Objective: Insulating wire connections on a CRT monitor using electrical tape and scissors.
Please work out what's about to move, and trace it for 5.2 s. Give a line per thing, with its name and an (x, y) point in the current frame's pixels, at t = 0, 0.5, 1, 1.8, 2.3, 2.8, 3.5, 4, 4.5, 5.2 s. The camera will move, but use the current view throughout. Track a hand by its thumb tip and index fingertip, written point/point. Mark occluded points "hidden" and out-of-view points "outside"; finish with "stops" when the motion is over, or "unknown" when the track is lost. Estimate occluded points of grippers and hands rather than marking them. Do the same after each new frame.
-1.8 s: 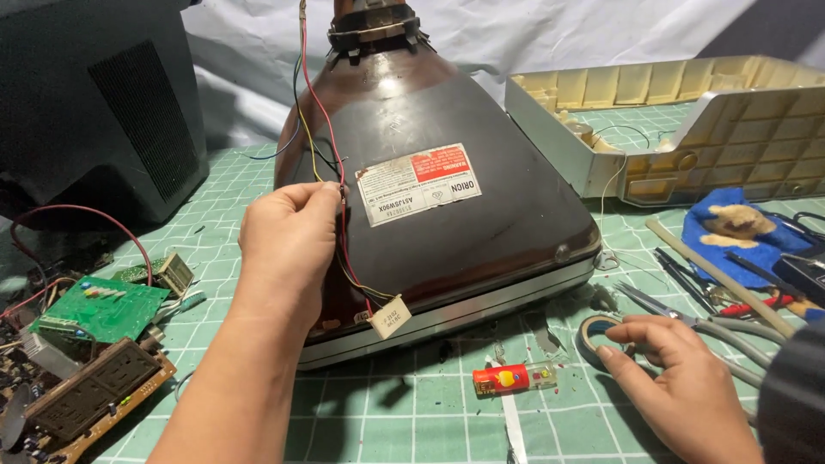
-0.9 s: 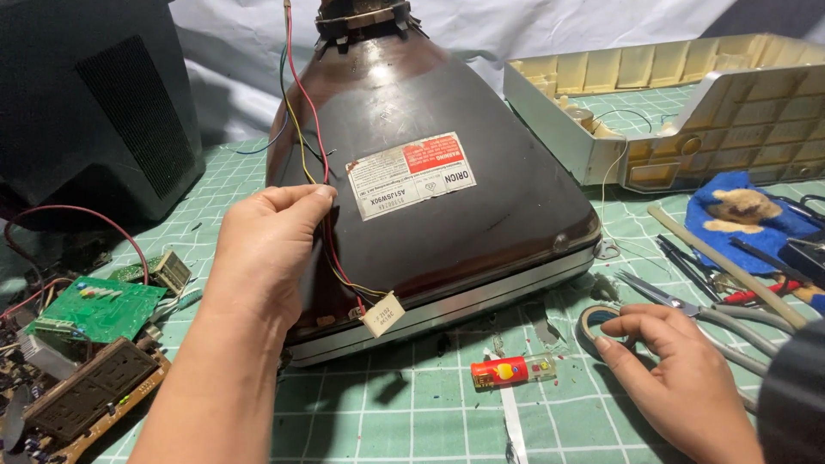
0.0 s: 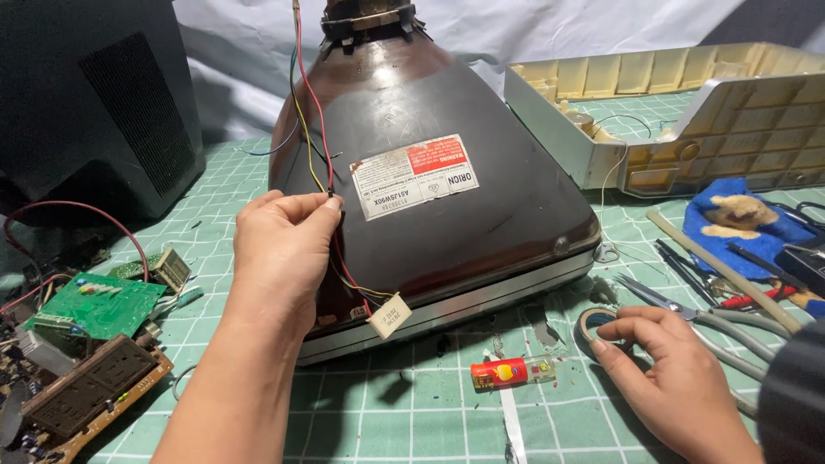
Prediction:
colored wire bundle with white connector: (331, 196) (331, 193) (334, 184) (332, 182) (336, 188) (341, 179) (339, 180) (336, 194) (326, 192) (285, 152)
red lighter: (512, 374) (512, 374) (512, 374) (512, 374) (512, 374) (512, 374) (512, 374) (512, 374) (503, 366) (491, 307)
left hand: (336, 201)/(346, 204) (339, 202)/(345, 201) (338, 188)/(338, 197) (337, 174)/(343, 184) (333, 177)/(347, 188) (343, 182)/(352, 198) (332, 182)/(349, 191) (346, 205)/(337, 209) (323, 201)/(330, 206) (282, 154)/(285, 157)
right hand: (600, 347)/(601, 341) (600, 346)/(600, 341) (599, 346)/(599, 340) (599, 345)/(599, 338) (599, 345)/(598, 338) (599, 345)/(600, 340) (601, 343)/(601, 336) (593, 333)/(591, 326) (512, 378)/(510, 356) (520, 304)/(492, 282)

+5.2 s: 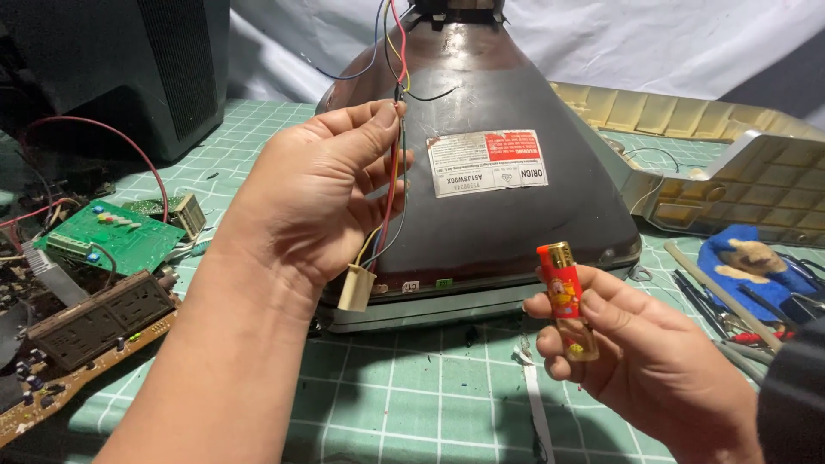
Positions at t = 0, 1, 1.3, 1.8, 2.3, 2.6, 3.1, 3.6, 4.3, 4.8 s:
colored wire bundle with white connector: (397, 110) (413, 164) stops
red lighter: (567, 302) (541, 359) stops
black electrical tape roll: hidden (625, 346) (679, 314) (697, 328) (692, 308) (703, 298) (709, 300) (702, 302) (694, 301) (724, 300)
left hand: (402, 111)/(396, 115) (601, 225)/(591, 231) (681, 310)/(662, 295) (718, 312)/(710, 277) (691, 284)/(685, 296) (696, 278)/(703, 303) (708, 273)/(709, 294) (733, 319)/(701, 292) (665, 314)/(674, 276) (688, 309)/(688, 312)
right hand: (581, 305)/(549, 281) (629, 375)/(629, 356) (709, 348)/(687, 328) (745, 348)/(689, 334) (747, 354)/(713, 325) (764, 327)/(731, 301) (753, 287)/(708, 297) (754, 298)/(729, 277) (757, 307)/(744, 275) (770, 318)/(784, 284)

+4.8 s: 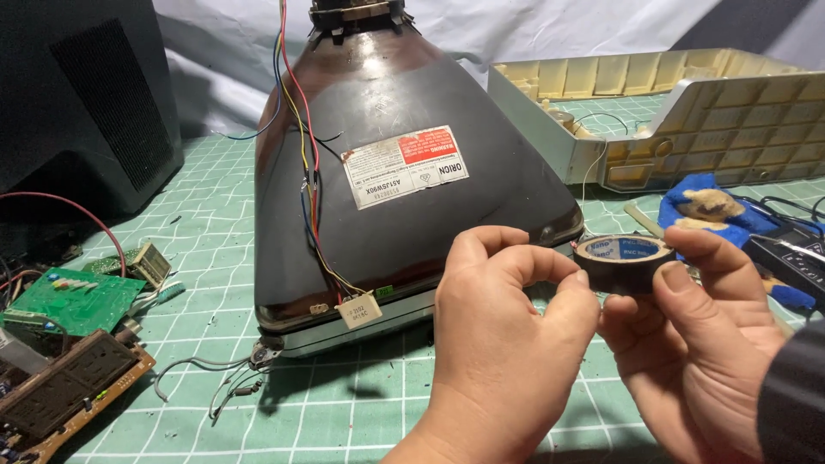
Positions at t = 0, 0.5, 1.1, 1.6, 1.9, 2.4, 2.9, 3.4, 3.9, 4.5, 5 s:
black electrical tape roll: (624, 263) (630, 262) (636, 277) (670, 313) (669, 319) (684, 328) (697, 317) (739, 258) (720, 260) (691, 266) (700, 264)
left hand: (577, 280)/(582, 282) (545, 287)/(550, 292) (572, 295)/(584, 302) (611, 327)/(609, 342) (614, 334)/(607, 341) (619, 342)/(629, 350) (638, 329)/(628, 327) (609, 277)/(606, 278) (653, 265)/(656, 259) (625, 274)/(634, 279) (626, 280)/(639, 278)
right hand: (666, 274)/(680, 236) (675, 264)/(688, 235) (667, 302)/(693, 260) (704, 343)/(726, 301) (703, 349)/(722, 307) (719, 351)/(741, 311) (737, 336)/(767, 299) (817, 254)/(801, 232) (771, 273)/(797, 235) (744, 275)/(763, 245) (733, 288)/(774, 255)

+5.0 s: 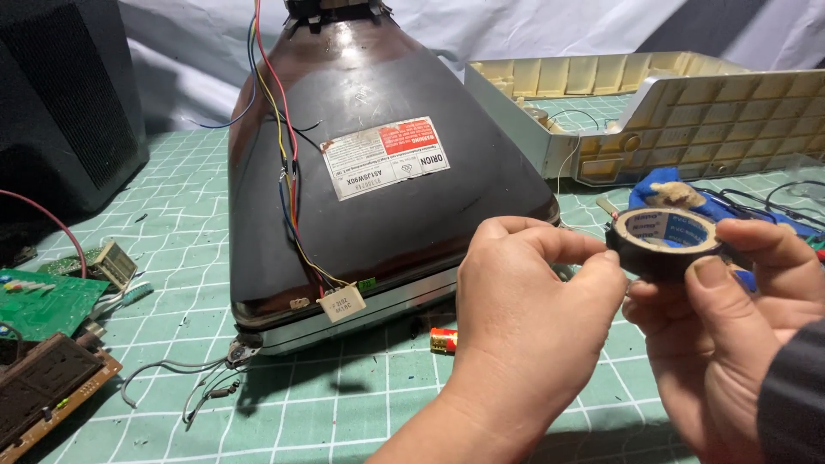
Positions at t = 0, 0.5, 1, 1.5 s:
black electrical tape roll: (666, 244) (647, 256) (660, 289) (607, 289)
left hand: (601, 260)/(612, 259) (594, 280)/(590, 290) (601, 301)/(592, 291) (584, 292)/(576, 275)
right hand: (696, 266)/(731, 234) (685, 272)/(707, 241) (711, 304)/(720, 271) (613, 317)/(606, 289)

